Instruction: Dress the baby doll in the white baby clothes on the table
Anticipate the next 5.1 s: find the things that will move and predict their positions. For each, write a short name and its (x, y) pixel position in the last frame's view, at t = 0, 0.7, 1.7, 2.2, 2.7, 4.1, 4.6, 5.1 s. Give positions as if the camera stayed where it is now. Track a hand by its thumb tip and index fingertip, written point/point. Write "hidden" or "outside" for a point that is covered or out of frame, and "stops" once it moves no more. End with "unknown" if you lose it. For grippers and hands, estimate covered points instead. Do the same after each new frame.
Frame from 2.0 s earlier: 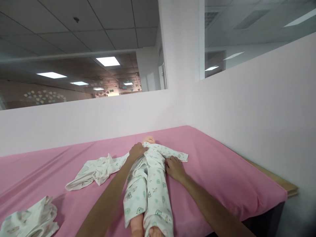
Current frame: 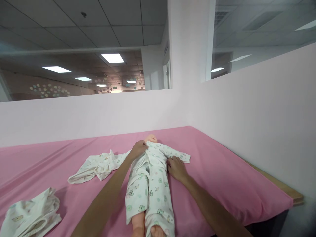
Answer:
white printed baby shirt: (155, 151) (155, 151) (154, 151) (155, 151) (156, 151) (164, 153) (163, 153) (166, 153)
left hand: (148, 145)/(146, 146) (149, 149)/(143, 151) (149, 152)/(145, 156) (145, 154)/(146, 154) (146, 155)/(148, 155) unknown
right hand: (170, 164)/(169, 165) (169, 163)/(168, 165) (170, 163)/(169, 165) (170, 163)/(169, 165) (170, 164)/(168, 165) (173, 153)/(175, 148) (175, 156)/(175, 154) (189, 159)/(188, 159)

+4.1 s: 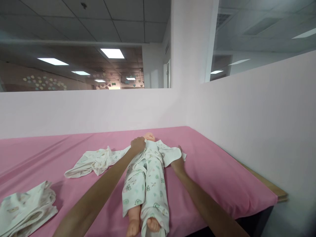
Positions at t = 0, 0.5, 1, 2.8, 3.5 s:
baby doll in printed pants: (147, 169) (147, 169) (147, 169) (149, 168) (154, 165)
white printed baby shirt: (161, 151) (160, 151) (163, 151) hidden (133, 157)
right hand: (170, 151)/(172, 146) (172, 154)/(171, 152) (185, 157)/(184, 158) (131, 150)/(132, 145) (140, 142)/(141, 138)

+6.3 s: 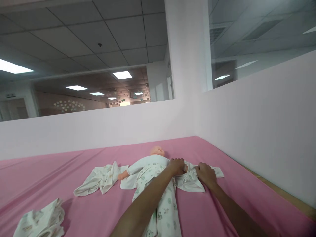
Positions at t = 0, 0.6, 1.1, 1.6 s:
white printed baby shirt: (190, 178) (191, 178) (190, 179) (180, 179)
right hand: (198, 165)/(198, 170) (202, 163)/(201, 167) (199, 164)/(199, 168) (179, 163)/(179, 165)

